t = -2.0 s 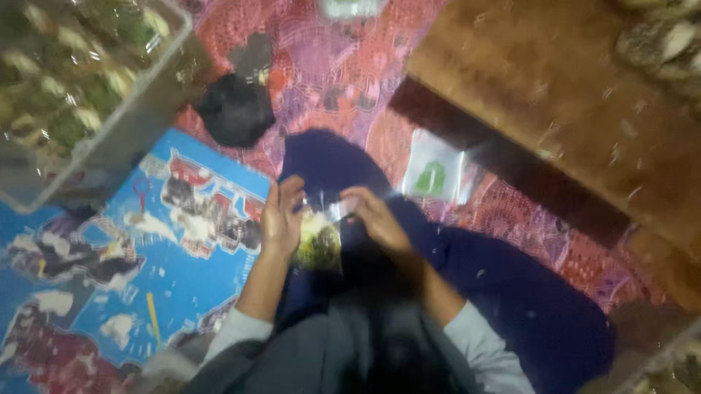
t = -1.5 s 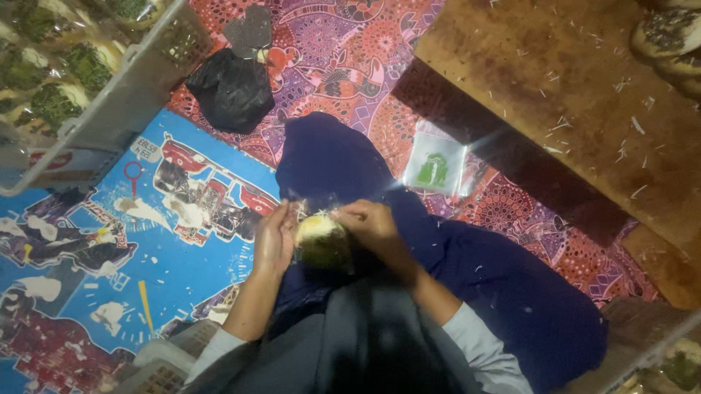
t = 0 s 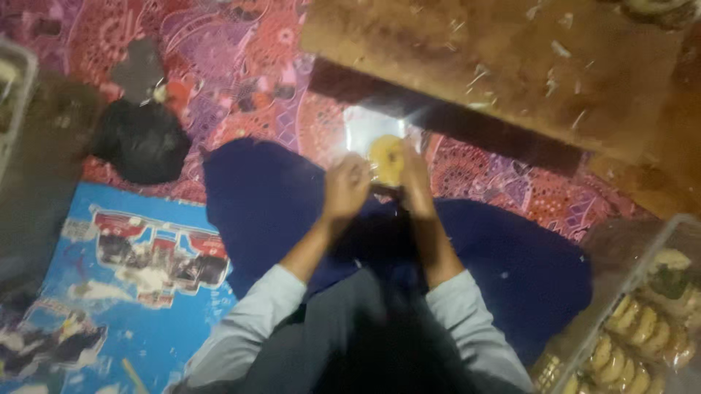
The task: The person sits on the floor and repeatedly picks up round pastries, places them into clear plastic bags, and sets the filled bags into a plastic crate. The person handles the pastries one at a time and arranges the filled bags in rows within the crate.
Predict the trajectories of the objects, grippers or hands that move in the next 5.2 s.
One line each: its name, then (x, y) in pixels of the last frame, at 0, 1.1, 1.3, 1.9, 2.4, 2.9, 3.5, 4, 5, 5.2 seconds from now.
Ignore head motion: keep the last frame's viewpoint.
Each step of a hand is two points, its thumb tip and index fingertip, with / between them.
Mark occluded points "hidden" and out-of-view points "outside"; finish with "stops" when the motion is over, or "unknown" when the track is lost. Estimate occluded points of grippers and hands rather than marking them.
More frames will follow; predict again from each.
bagged sprinkle donut: (388, 160) (450, 188) stops
chocolate and cheese donut: outside outside outside outside (512, 18) (430, 63) (304, 180) (257, 256) (277, 241) (264, 211)
clear plastic bag with green logo: hidden (384, 147) (397, 152) (427, 79) (366, 36) (429, 53) (297, 186) (247, 258) (272, 242) (258, 214)
left hand: (363, 169)/(360, 169) (381, 138)/(369, 113) (366, 118)/(356, 96) (394, 56)/(391, 43) (343, 26)/(360, 13) (422, 84)/(427, 62) (307, 210)/(310, 198) (229, 226)/(238, 219) (216, 232)/(244, 221) (221, 234)/(227, 239)
right hand: (408, 154)/(402, 145) (401, 140)/(403, 135) (422, 145)/(433, 125) (478, 102)/(482, 84) (498, 24)/outside (414, 83)/(474, 30) (320, 198)/(319, 169) (232, 246)/(221, 231) (285, 212)/(277, 211) (291, 197)/(292, 201)

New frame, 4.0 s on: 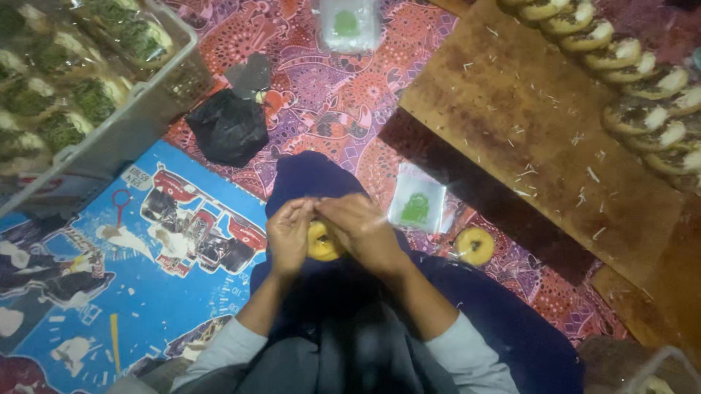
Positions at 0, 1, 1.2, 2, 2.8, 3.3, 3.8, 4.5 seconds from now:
bagged sprinkle donut: (474, 245) (474, 245) (474, 245) (474, 245) (502, 232) outside hidden hidden
chocolate and cheese donut: (322, 240) (332, 235) (336, 203) (477, 228) hidden hidden hidden hidden
clear plastic bag with green logo: (322, 235) (332, 233) (335, 203) (470, 227) hidden hidden hidden hidden
clear plastic bag with green logo: hidden hidden hidden hidden hidden hidden (435, 188) (448, 181)
left hand: (308, 205)/(316, 202) (288, 209)/(312, 207) (300, 210)/(303, 216) (445, 211)/(448, 210) (514, 234)/(514, 211) (599, 356)/(630, 347) (416, 173)/(415, 168) (437, 145)/(436, 125)
right hand: (324, 218)/(322, 202) (353, 210)/(343, 207) (368, 197)/(365, 201) (488, 222)/(488, 214) (510, 280)/(515, 265) outside unknown

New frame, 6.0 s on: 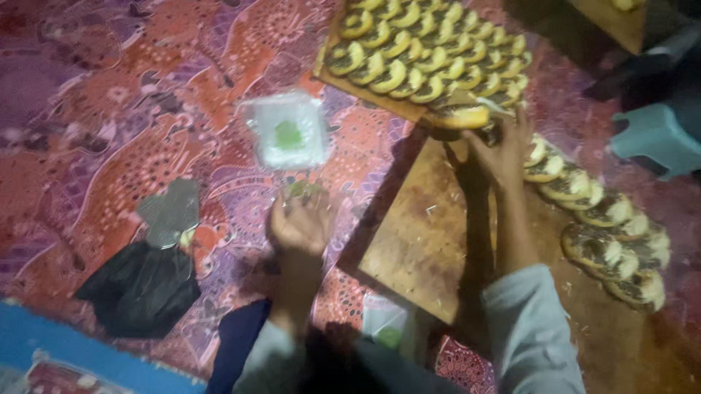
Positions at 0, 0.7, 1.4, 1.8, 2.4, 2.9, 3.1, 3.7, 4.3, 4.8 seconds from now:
chocolate and cheese donut: (458, 115) (286, 171) (384, 243) (408, 241) stops
clear plastic bag with green logo: (303, 205) (201, 221) (227, 211) (250, 203) (257, 203) (263, 192) (263, 191) (261, 188) (261, 187) (257, 194)
pinch of grated cheese shreds: hidden hidden hidden hidden hidden hidden (564, 294) (611, 271) (596, 252) (543, 255)
left hand: (278, 193)/(297, 186) (171, 221)/(185, 204) (198, 211)/(209, 199) (220, 198)/(233, 187) (231, 194)/(247, 183) (233, 191)/(247, 191) (236, 189)/(250, 188) (227, 189)/(251, 180) (225, 195)/(253, 182) (220, 195)/(249, 182)
right hand: (460, 140)/(492, 112) (308, 186)/(320, 137) (387, 272)/(370, 213) (449, 171)/(460, 163) (432, 255)/(432, 248) (572, 297)/(575, 291) (572, 302)/(570, 305) (613, 270)/(612, 270) (597, 262)/(595, 263) (552, 258)/(549, 263)

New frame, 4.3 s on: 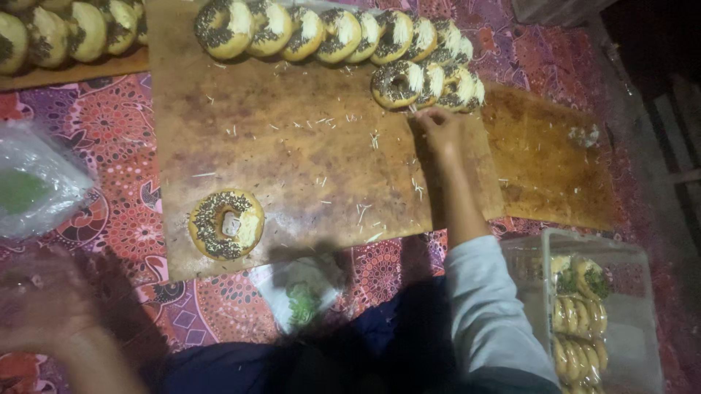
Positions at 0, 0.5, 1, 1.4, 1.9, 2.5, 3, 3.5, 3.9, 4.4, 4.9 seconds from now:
clear plastic bag with green logo: (31, 285) (21, 301) (25, 296) (28, 292) (33, 288) (27, 288) (40, 282) (15, 313) outside outside outside
pinch of grated cheese shreds: (413, 111) (370, 146) (426, 152) (423, 185) (405, 184) (368, 244) (451, 206) (322, 215) (217, 263) (212, 258) hidden
left hand: outside/(8, 289) outside outside/(6, 283) outside/(10, 279) outside/(4, 281) outside outside/(2, 280) outside outside outside outside
right hand: (419, 120)/(418, 121) (378, 145)/(379, 150) (427, 159)/(426, 159) (426, 189)/(430, 191) (409, 190)/(410, 193) (376, 246)/(376, 239) (458, 215)/(455, 216) (344, 220)/(344, 211) (231, 257)/(220, 255) (239, 257)/(221, 241) (224, 292)/(222, 226)

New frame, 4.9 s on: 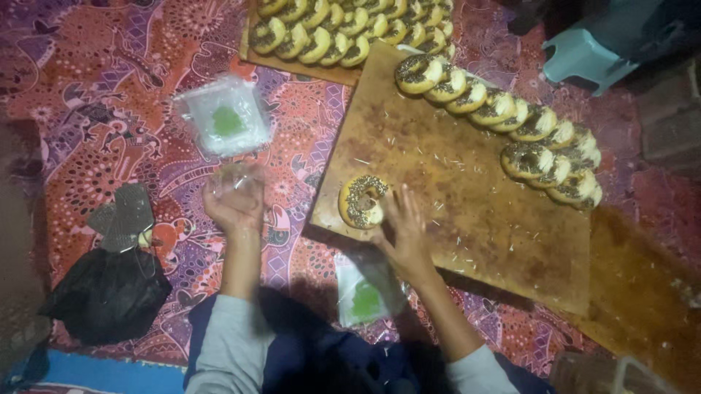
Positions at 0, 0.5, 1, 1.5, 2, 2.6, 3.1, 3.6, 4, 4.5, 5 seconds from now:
chocolate and cheese donut: (365, 201) (364, 214) (329, 262) (363, 282) outside outside outside outside (362, 321) (437, 317) (437, 317)
clear plastic bag with green logo: (235, 185) (261, 205) (307, 240) (361, 282) outside outside outside outside (361, 319) (435, 316) (435, 316)
clear plastic bag with green logo: hidden hidden hidden hidden hidden hidden hidden hidden hidden (376, 285) (405, 307)
left hand: (207, 176)/(223, 170) (228, 195)/(250, 183) (266, 258)/(290, 216) (392, 372)/(383, 355) outside outside outside outside (356, 352)/(347, 347) (378, 268)/(376, 263) (395, 292)/(394, 286)
right hand: (370, 233)/(389, 188) (351, 244)/(382, 208) (326, 317)/(357, 269) (367, 346)/(397, 294) outside outside/(255, 375) outside/(270, 385) outside (378, 314)/(378, 308) (431, 302)/(434, 292) (430, 312)/(426, 305)

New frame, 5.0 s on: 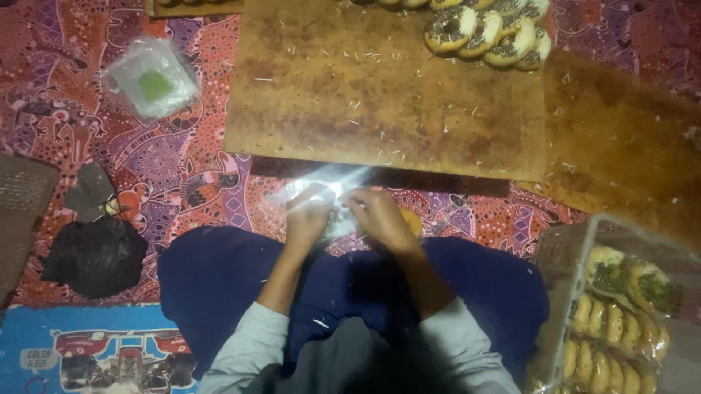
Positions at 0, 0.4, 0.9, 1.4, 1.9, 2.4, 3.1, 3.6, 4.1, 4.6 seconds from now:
chocolate and cheese donut: (450, 28) (450, 28) (450, 28) (450, 28) (427, 58) (322, 107) (183, 327) (195, 319) (200, 308) (206, 297)
clear plastic bag with green logo: (332, 210) (349, 206) (355, 140) (296, 107) (306, 104) (313, 99) (169, 331) (178, 327) (186, 316) (195, 305)
left hand: (328, 201)/(328, 197) (358, 186)/(355, 174) (319, 126)/(319, 120) (269, 95)/(279, 86) (273, 93)/(294, 79) (326, 149)/(320, 121) (143, 321)/(155, 307) (164, 314)/(167, 301) (161, 320)/(165, 304) (155, 334)/(132, 321)
right hand: (345, 205)/(342, 200) (388, 196)/(384, 175) (411, 114)/(415, 107) (504, 8)/outside (415, 84)/(440, 35) (309, 140)/(343, 85) (157, 341)/(168, 329) (160, 294)/(131, 277) (162, 316)/(135, 304) (223, 310)/(213, 274)

